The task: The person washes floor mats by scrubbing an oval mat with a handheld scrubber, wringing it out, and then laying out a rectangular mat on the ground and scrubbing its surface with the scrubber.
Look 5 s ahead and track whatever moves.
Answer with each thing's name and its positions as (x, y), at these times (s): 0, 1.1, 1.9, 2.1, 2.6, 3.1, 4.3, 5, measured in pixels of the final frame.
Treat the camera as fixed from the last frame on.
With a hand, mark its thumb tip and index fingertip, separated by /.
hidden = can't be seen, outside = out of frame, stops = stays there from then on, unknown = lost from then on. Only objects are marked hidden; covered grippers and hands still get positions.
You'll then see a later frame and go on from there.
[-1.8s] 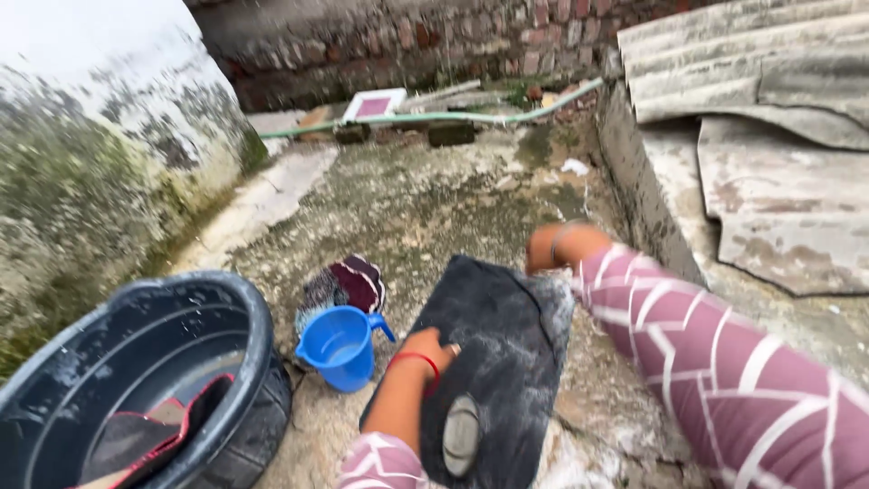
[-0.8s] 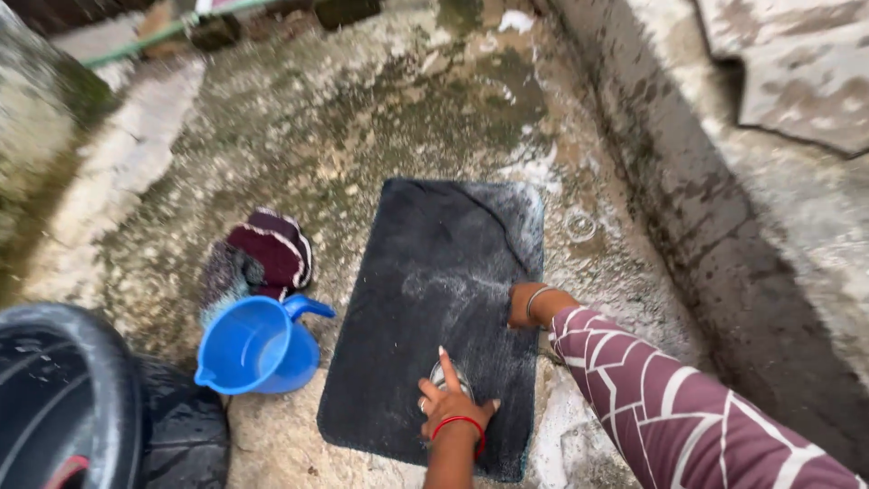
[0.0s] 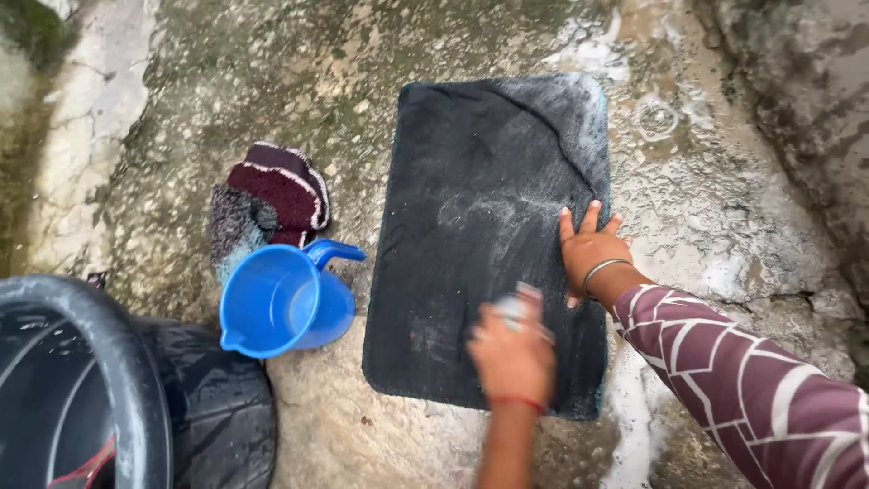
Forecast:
black rectangular floor mat with flower pattern: (489, 244) (489, 244) (489, 244) (489, 244) (489, 244) (489, 244) (484, 229) (499, 181)
oval grey scrub brush: (513, 318) (501, 324) (423, 253) (460, 279) (552, 393) (588, 405) hidden hidden
left hand: (537, 340)/(533, 294) (523, 342)/(515, 300) (458, 269)/(445, 229) (486, 288)/(468, 249) (591, 394)/(544, 347) (514, 381)/(537, 369) (514, 339)/(521, 342) (231, 275)/(162, 276)
right hand: (571, 303)/(563, 207) (568, 304)/(562, 205) (571, 306)/(563, 207) (571, 309)/(564, 212) (563, 357)/(565, 325) (577, 439)/(596, 357) (570, 350)/(569, 336) outside

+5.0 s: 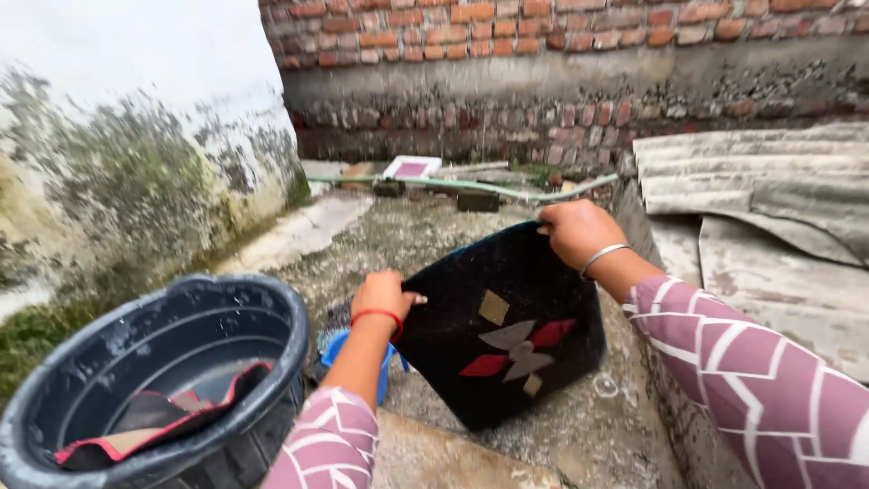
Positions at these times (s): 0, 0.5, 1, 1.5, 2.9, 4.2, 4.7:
black rectangular floor mat with flower pattern: (513, 333) (475, 367) (484, 407) stops
oval grey scrub brush: hidden hidden hidden outside (500, 408) (457, 404) (471, 379)
left hand: (421, 297)/(400, 289) (429, 252)/(404, 241) (503, 353)/(482, 310) outside/(484, 475) (443, 466)/(418, 439) stops
right hand: (544, 228)/(544, 223) (582, 255)/(588, 239) (592, 427)/(593, 405) outside (498, 443)/(484, 419) (458, 419)/(447, 394) (473, 394)/(473, 369)

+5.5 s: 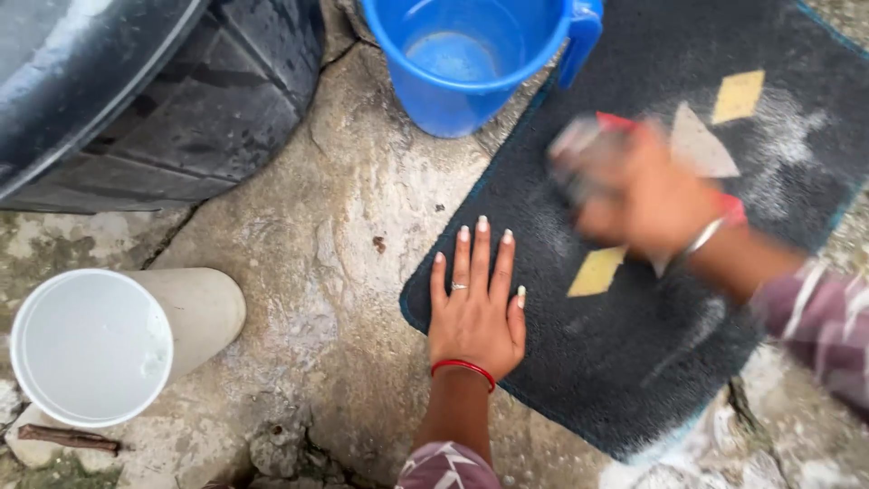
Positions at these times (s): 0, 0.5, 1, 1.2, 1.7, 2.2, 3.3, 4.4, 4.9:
oval grey scrub brush: (588, 160) (532, 185) (697, 13) (697, 13) outside (593, 135) (644, 273) (630, 412) (544, 394)
blue plastic jug: (464, 48) (464, 48) (464, 48) (462, 23) (457, 18) stops
right hand: (588, 222)/(564, 157) (532, 229)/(517, 159) (586, 85)/outside (510, 50)/outside (625, 74)/outside (570, 172)/(588, 117) (651, 294)/(661, 263) (619, 424)/(643, 401) (533, 415)/(531, 371)

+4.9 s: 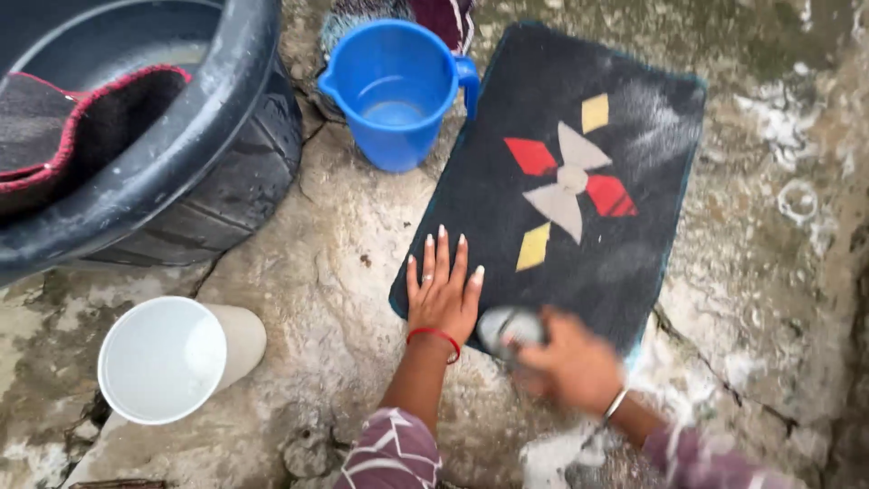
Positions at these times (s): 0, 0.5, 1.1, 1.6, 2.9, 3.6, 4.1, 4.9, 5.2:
oval grey scrub brush: (513, 336) (473, 332) (484, 291) (461, 301) (657, 331) (541, 328) (547, 226) (672, 112) (565, 137)
left hand: (479, 279)/(461, 240) (439, 239)/(452, 239) (437, 217)/(429, 216) (434, 223)/(427, 250) (500, 326)/(495, 265) (505, 265)/(494, 232) (504, 255)/(482, 216) (507, 252)/(487, 212) (507, 249)/(485, 209)
right hand: (520, 374)/(510, 340) (472, 373)/(463, 333) (482, 331)/(499, 287) (462, 342)/(450, 302) (619, 345)/(653, 325) (531, 355)/(550, 319) (534, 271)/(545, 236) (639, 133)/(667, 118) (555, 184)/(564, 149)

